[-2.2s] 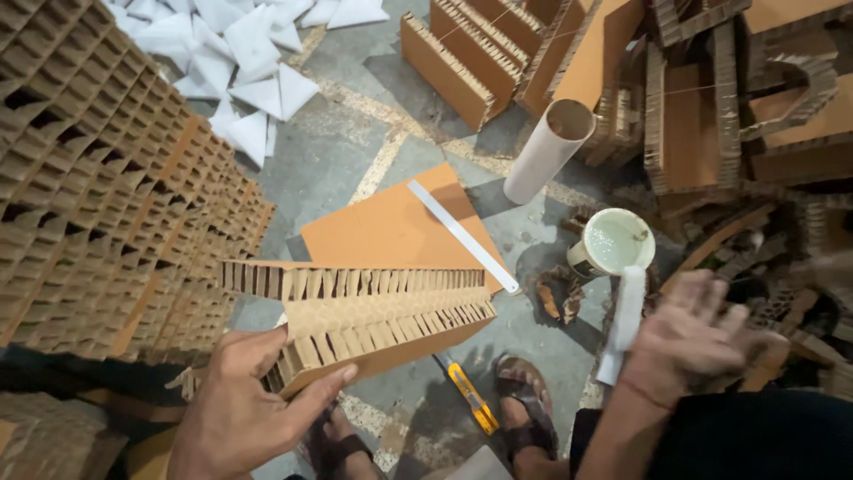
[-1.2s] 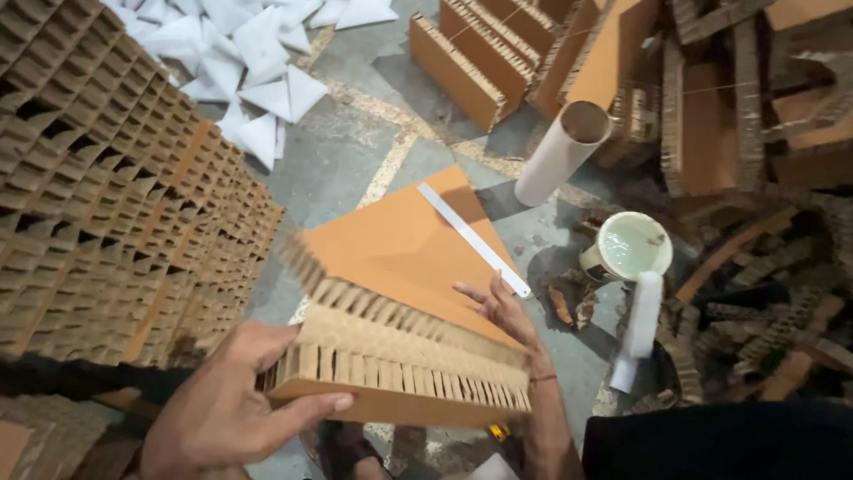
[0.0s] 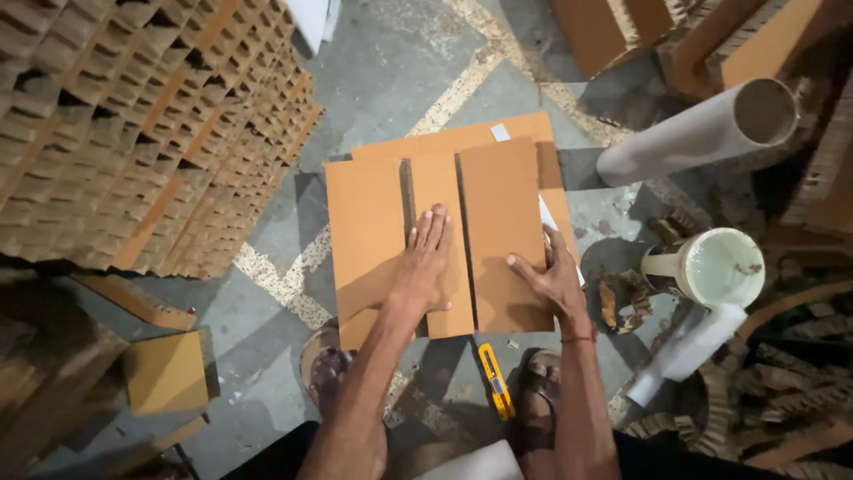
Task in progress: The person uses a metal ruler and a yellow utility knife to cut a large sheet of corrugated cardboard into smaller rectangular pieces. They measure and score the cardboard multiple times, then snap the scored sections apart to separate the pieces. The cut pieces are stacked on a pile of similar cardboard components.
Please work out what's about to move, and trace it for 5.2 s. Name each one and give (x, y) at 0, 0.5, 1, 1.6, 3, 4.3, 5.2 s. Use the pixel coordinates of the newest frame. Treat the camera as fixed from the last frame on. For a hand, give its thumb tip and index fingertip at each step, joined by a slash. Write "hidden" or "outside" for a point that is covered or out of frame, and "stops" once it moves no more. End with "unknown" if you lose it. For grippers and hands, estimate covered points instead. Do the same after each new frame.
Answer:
grooved honeycomb cardboard panel: (440, 243) (438, 242) (439, 228) (432, 223) (435, 228) (441, 224) (441, 236)
left hand: (446, 308)/(444, 219) (447, 301)/(447, 217) (445, 273)/(447, 207) (461, 269)/(450, 208) (394, 232)/(347, 211) (415, 235)/(384, 219) (418, 249)/(387, 234)
right hand: (512, 262)/(538, 225) (497, 258)/(534, 196) (486, 246)/(516, 190) (470, 247)/(489, 190) (470, 218)/(489, 185) (463, 227)/(487, 197) (467, 235)/(488, 201)

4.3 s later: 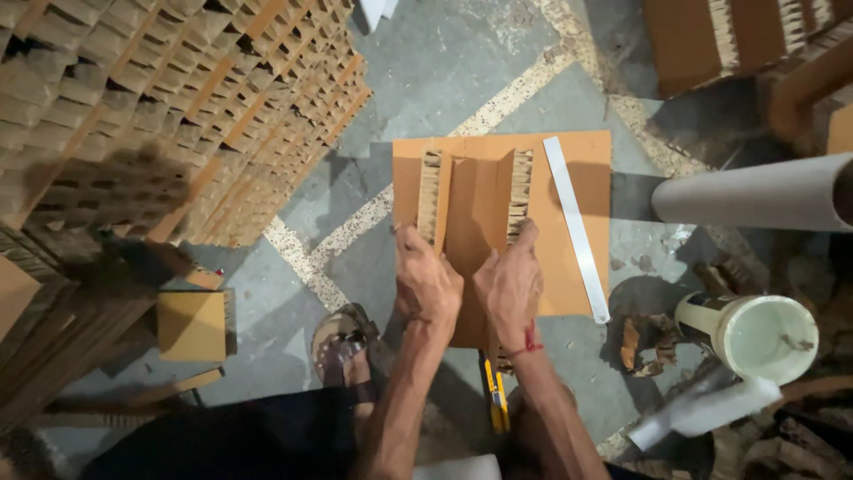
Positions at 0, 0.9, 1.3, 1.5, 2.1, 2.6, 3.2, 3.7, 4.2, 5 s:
grooved honeycomb cardboard panel: (472, 247) (469, 258) (468, 259) (468, 257) (476, 244) (486, 217) (475, 217) (477, 255) (476, 265) (481, 264)
left hand: (442, 252)/(413, 231) (442, 266)/(413, 246) (439, 264)/(418, 242) (439, 263)/(408, 234) (451, 248)/(447, 206) (512, 241)/(499, 210) (498, 246)/(492, 208) (478, 267)/(460, 230) (419, 282)/(394, 260) (447, 289)/(425, 247)
right hand: (494, 254)/(526, 227) (496, 262)/(527, 232) (495, 259)/(526, 234) (494, 260)/(525, 234) (548, 219)/(568, 190) (477, 207)/(456, 199) (521, 115)/(506, 108) (532, 301)/(588, 298) (518, 315)/(577, 313) (497, 326)/(554, 284)

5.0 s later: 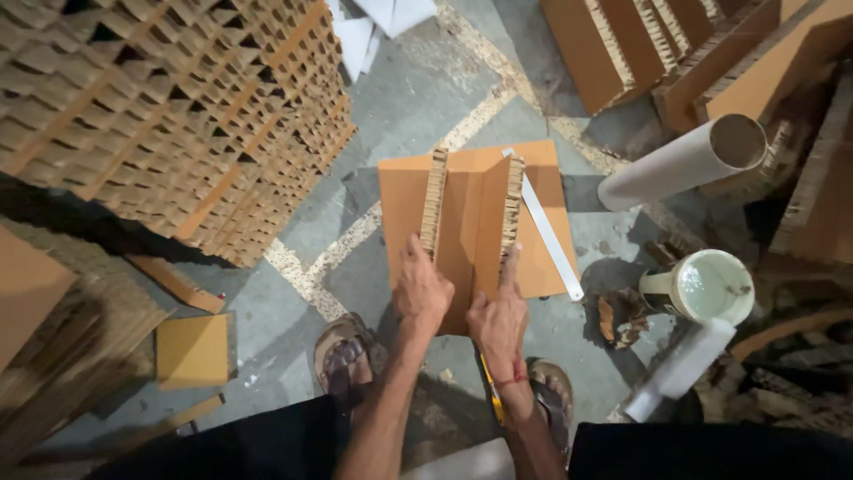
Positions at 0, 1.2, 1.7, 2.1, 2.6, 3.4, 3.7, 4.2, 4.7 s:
grooved honeycomb cardboard panel: (462, 243) (462, 240) (461, 244) (447, 258) (411, 270) (432, 237) hidden hidden hidden
left hand: (436, 274)/(412, 238) (445, 262)/(429, 243) (440, 267)/(426, 244) (400, 237)/(422, 226) (279, 217)/(392, 210) (407, 278)/(364, 185) unknown
right hand: (484, 294)/(525, 244) (468, 282)/(505, 238) (473, 319)/(506, 273) (490, 292)/(486, 261) (532, 275)/(456, 244) (486, 241)/(497, 207) outside outside unknown

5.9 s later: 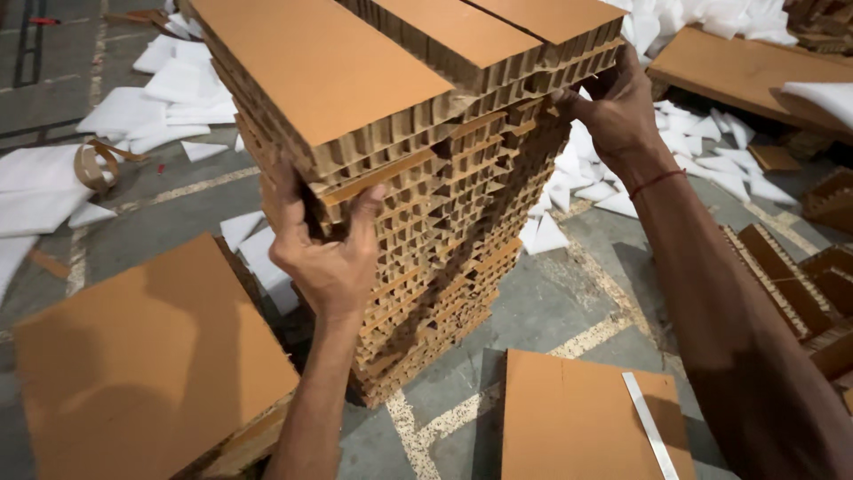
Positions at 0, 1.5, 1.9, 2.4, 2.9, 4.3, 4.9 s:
flat cardboard sheet: (593, 424) (593, 424) (593, 424) (641, 446) (589, 431) (588, 446) (586, 447)
metal ruler: (650, 427) (650, 427) (650, 427) (746, 447) (649, 436) (563, 424) (591, 429)
left hand: (375, 186)/(313, 153) (544, 369)/(553, 311) outside/(567, 441) outside/(522, 429) (505, 448)/(489, 419) (521, 477)/(499, 449) (523, 479)/(499, 447)
right hand: (555, 98)/(586, 40) outside outside outside outside outside/(578, 471) outside

